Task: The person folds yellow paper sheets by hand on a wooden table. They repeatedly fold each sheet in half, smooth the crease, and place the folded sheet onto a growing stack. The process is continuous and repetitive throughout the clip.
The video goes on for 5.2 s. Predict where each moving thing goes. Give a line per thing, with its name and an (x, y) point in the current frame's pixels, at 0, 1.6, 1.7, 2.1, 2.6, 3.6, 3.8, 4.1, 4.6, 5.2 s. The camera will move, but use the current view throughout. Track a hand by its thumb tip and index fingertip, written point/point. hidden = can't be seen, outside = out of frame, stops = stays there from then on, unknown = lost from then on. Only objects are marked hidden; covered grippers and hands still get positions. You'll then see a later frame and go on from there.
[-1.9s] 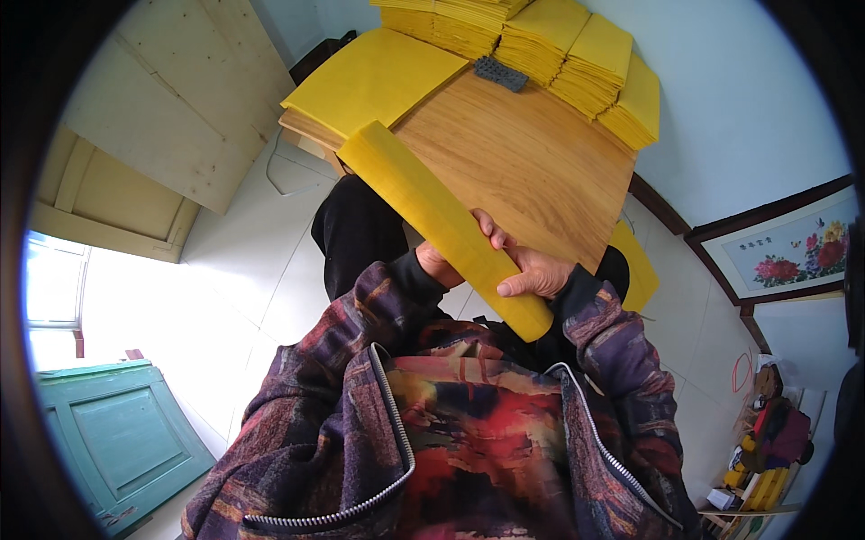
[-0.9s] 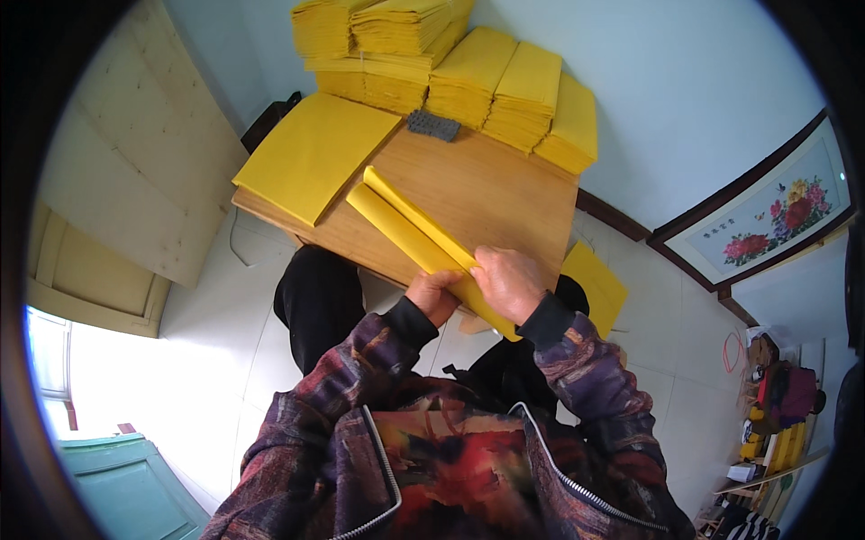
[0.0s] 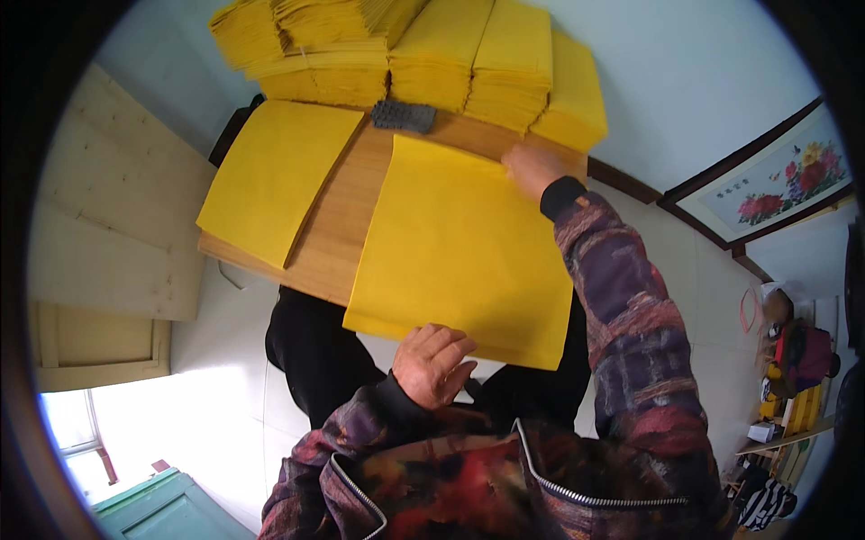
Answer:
yellow paper sheets folded together: (466, 246) (478, 239) (478, 240) (489, 240) (493, 245) (498, 240) (503, 241) (502, 243) (499, 253) (497, 250)
left hand: (465, 366)/(472, 344) (463, 358)/(481, 318) (464, 358)/(483, 319) (471, 356)/(492, 315) (466, 346)/(489, 308) (463, 337)/(482, 288) (420, 323)/(434, 260) (408, 324)/(424, 266) (385, 318)/(407, 286) (377, 311)/(398, 296)
right hand: (511, 173)/(513, 169) (524, 169)/(529, 164) (525, 170)/(530, 165) (536, 167)/(537, 163) (522, 204)/(522, 184) (510, 321)/(519, 295) (506, 319)/(516, 294) (502, 329)/(514, 300) (571, 321)/(569, 299) (588, 331)/(574, 300)

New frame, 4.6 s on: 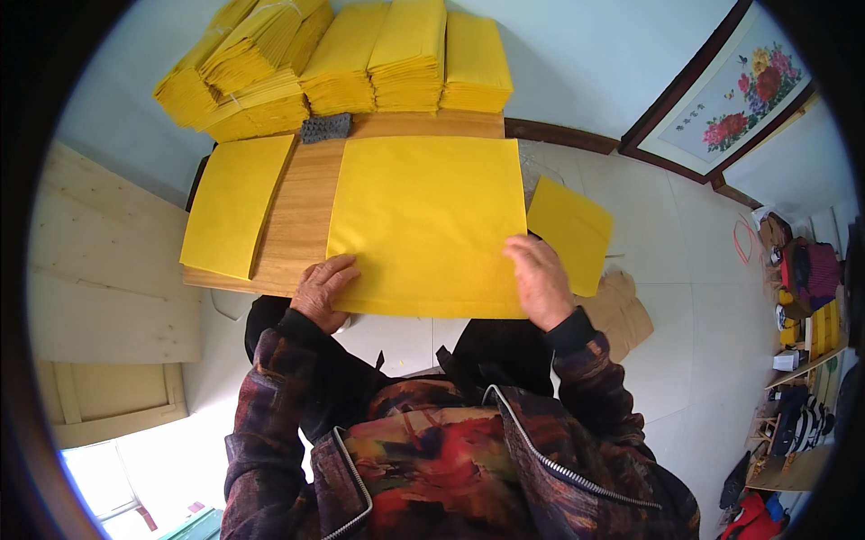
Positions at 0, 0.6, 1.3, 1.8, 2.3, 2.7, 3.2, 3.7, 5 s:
yellow paper sheets folded together: (428, 224) (427, 222) (424, 227) (424, 222) (424, 206) (425, 198) stops
left hand: (344, 308)/(356, 274) (335, 302)/(349, 284) (319, 256)/(342, 243) (311, 272)/(340, 247) (334, 256)/(339, 238) (328, 230)/(331, 232) (326, 223)/(321, 213) (332, 234)/(323, 208) (336, 229)/(319, 207)
right hand: (516, 273)/(508, 251) (543, 281)/(517, 253) (534, 276)/(509, 259) (521, 277)/(510, 260) (524, 244)/(519, 243) (521, 233)/(523, 211) (520, 231)/(530, 208) (520, 226)/(528, 202) (493, 235)/(508, 197)

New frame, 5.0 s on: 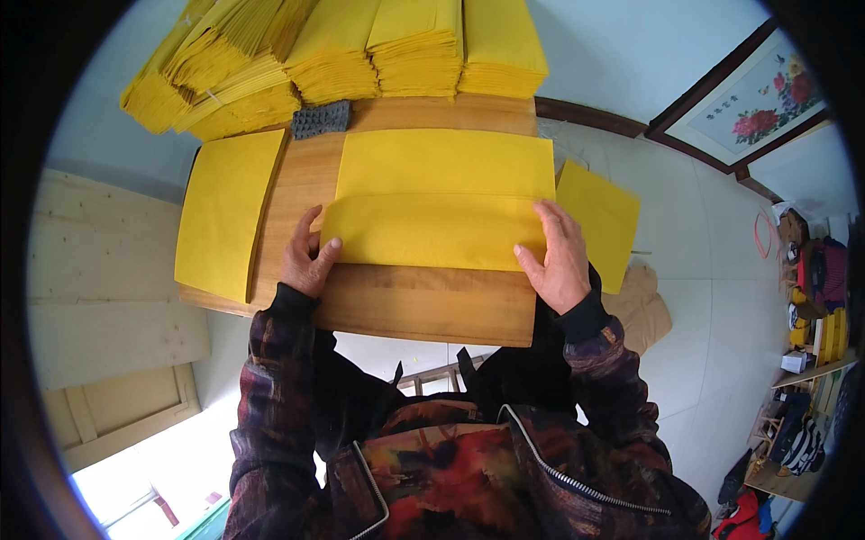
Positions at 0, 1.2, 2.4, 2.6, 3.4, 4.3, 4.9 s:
yellow paper sheets folded together: (442, 200) (445, 199) (423, 242) stops
left hand: (340, 240)/(319, 212) (337, 241)/(319, 210) (325, 298)/(306, 264) (322, 300)/(304, 264) (320, 301)/(308, 270) (319, 301)/(310, 277) (324, 301)/(313, 277)
right hand: (522, 248)/(540, 205) (545, 239)/(553, 222) (538, 291)/(546, 260) (538, 291)/(545, 257) (533, 288)/(548, 255) (539, 290)/(551, 264) (543, 287)/(550, 268)

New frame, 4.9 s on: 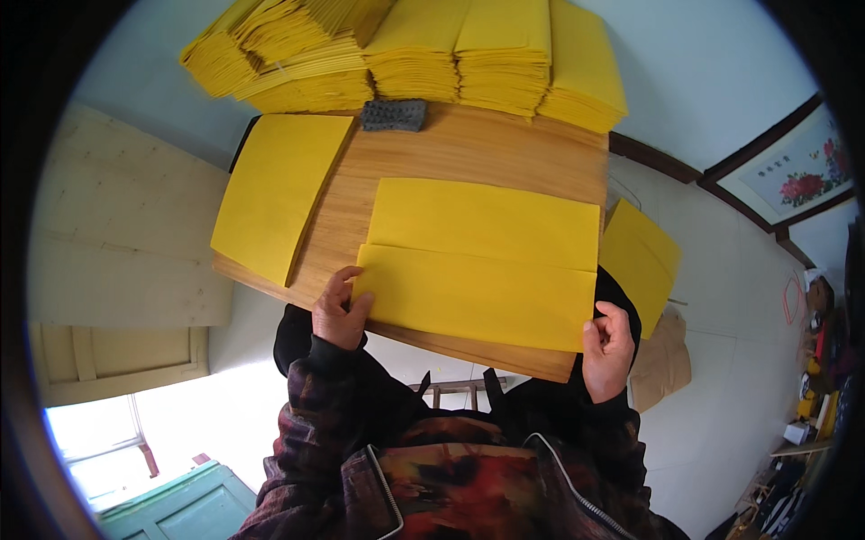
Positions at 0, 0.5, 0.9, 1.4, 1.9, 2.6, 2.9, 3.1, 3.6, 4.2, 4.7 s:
yellow paper sheets folded together: (481, 262) (480, 260) (482, 259) (476, 261) (465, 256) stops
left hand: (367, 299)/(359, 273) (364, 297)/(359, 272) (363, 286)/(357, 268) (365, 282)/(363, 266) (459, 301)/(463, 269) (401, 292)/(387, 249) (395, 287)/(386, 247) (398, 289)/(385, 247) (394, 290)/(382, 247) (467, 294)/(463, 251) (412, 289)/(401, 248)
right hand: (587, 325)/(597, 307) (587, 322)/(592, 308) (586, 319)/(589, 306) (579, 324)/(586, 306) (568, 326)/(573, 307) (546, 337)/(552, 313) (375, 355)/(382, 292) (392, 353)/(405, 289) (489, 377)/(516, 326) (488, 380)/(517, 328) (417, 361)/(439, 297)

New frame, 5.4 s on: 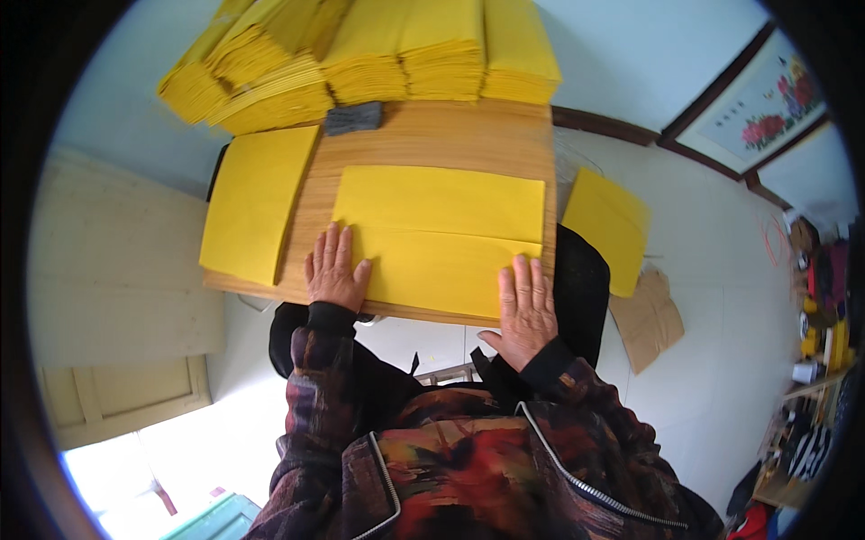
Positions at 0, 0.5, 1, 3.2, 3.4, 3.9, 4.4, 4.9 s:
yellow paper sheets folded together: (439, 239) (440, 233) (437, 236) (454, 267) (454, 262) (424, 234) (435, 244) (437, 242)
left hand: (366, 264)/(345, 230) (368, 255)/(346, 223) (367, 257)/(344, 225) (454, 372)/(461, 355) (454, 387)/(455, 384) (404, 332)/(392, 304) (400, 315)/(384, 279) (430, 291)/(423, 250)
right hand: (483, 336)/(506, 269) (469, 334)/(493, 266) (417, 332)/(424, 261) (478, 328)/(481, 327) (518, 299)/(514, 297) (470, 186)/(467, 183) (546, 216)/(551, 215) (545, 199)/(558, 210)

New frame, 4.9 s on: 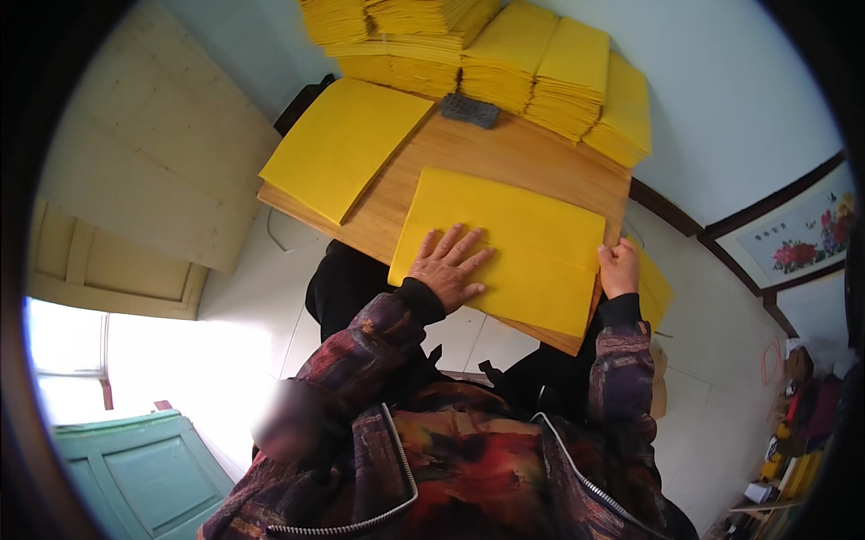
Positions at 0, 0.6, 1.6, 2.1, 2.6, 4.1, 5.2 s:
left hand: (479, 288)/(488, 249) (476, 288)/(484, 249) (475, 288)/(484, 251) (487, 270)/(492, 233) (493, 217)/(479, 180) (463, 203)/(444, 168) (427, 208)/(412, 179)
right hand: (600, 247)/(607, 260) (594, 247)/(599, 261) (521, 236)/(541, 203) (519, 242)/(539, 207) (521, 244)/(540, 209) (560, 246)/(596, 219) (547, 261)/(577, 228)

